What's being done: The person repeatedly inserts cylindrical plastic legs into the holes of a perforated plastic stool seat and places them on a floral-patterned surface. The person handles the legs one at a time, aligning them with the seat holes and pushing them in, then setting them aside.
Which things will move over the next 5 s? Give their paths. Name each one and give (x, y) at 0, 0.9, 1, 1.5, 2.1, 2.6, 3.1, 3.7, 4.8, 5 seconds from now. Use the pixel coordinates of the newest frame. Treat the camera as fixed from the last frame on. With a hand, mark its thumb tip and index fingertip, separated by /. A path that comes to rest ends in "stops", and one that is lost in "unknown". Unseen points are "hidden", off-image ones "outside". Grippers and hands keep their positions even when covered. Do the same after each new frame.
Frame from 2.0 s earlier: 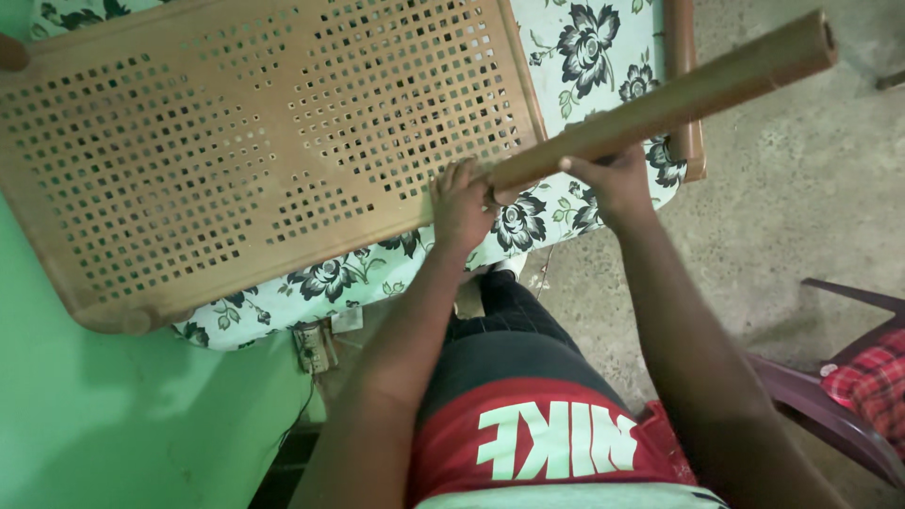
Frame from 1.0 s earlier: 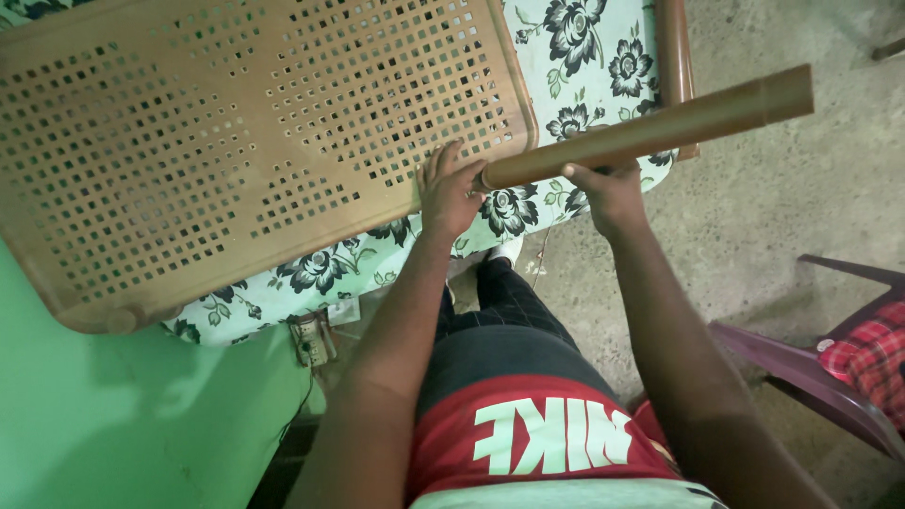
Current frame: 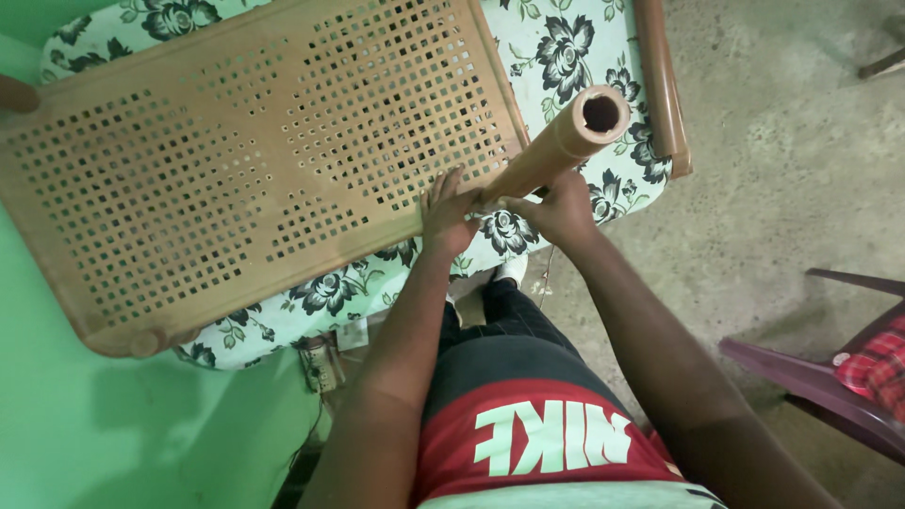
brown cylindrical plastic leg: (554, 151) (531, 179) (531, 181) (534, 177) (526, 175) (515, 177) stops
brown cylindrical plastic leg: (655, 59) (655, 59) (655, 59) (655, 59) (655, 59) (655, 59) (655, 59) (655, 59) (657, 52) (664, 35)
left hand: (479, 224)/(482, 189) (480, 227)/(480, 189) (479, 226)/(481, 190) (480, 227)/(480, 188) (489, 227)/(477, 183) (527, 231)/(521, 204) (629, 175)/(626, 134) (654, 125)/(639, 107) (655, 108)/(649, 106) (679, 95)/(664, 91)
right hand: (509, 209)/(519, 177) (499, 215)/(512, 177) (495, 214)/(506, 182) (500, 213)/(508, 187) (510, 232)/(522, 204) (550, 204)/(568, 184) (629, 159)/(639, 143) (676, 113)/(694, 94) (673, 116)/(658, 122) (675, 128)/(657, 122)

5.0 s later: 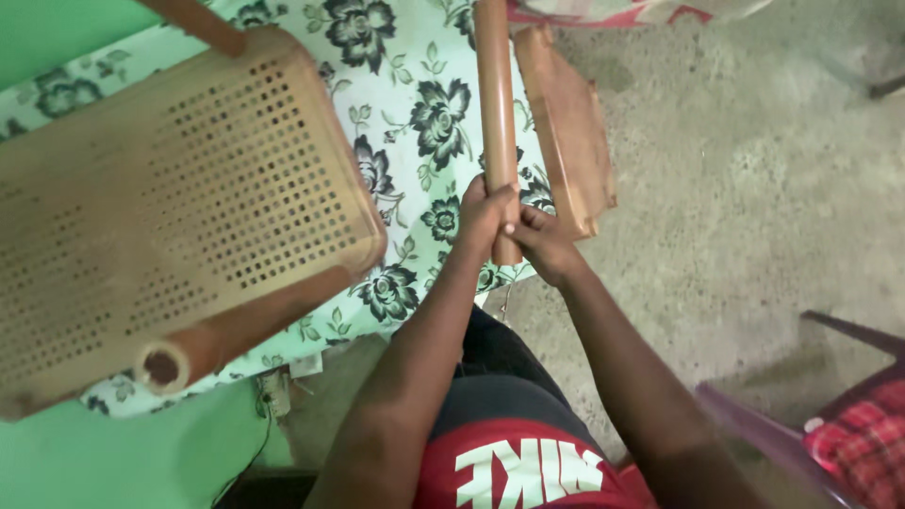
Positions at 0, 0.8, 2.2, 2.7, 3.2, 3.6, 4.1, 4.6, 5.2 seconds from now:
brown cylindrical plastic leg: (496, 120) (450, 109) outside outside outside outside outside outside outside
left hand: (512, 186)/(506, 177) (471, 222)/(440, 180) outside (19, 395)/outside outside outside (15, 413)/outside (8, 408)/outside outside
right hand: (506, 223)/(498, 212) (465, 267)/(451, 238) (24, 436)/(55, 393) (78, 413)/(79, 381) (38, 417)/(47, 390) outside outside outside outside

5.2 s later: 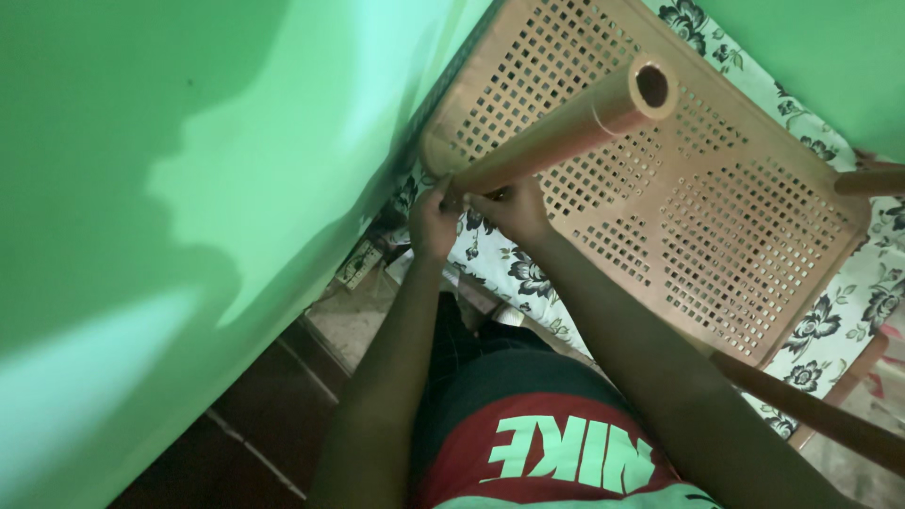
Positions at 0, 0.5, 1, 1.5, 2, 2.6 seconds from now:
brown cylindrical plastic leg: (554, 137) (524, 177) (516, 188) (497, 193) (461, 197) (409, 174)
left hand: (465, 199)/(450, 173) (459, 203)/(447, 176) (462, 209)/(452, 176) (456, 209)/(451, 182) (464, 208)/(455, 191) (458, 204)/(452, 201)
right hand: (469, 198)/(474, 178) (463, 206)/(470, 181) (457, 213)/(466, 179) (457, 220)/(462, 192) (475, 241)/(488, 194) (658, 328)/(677, 329)

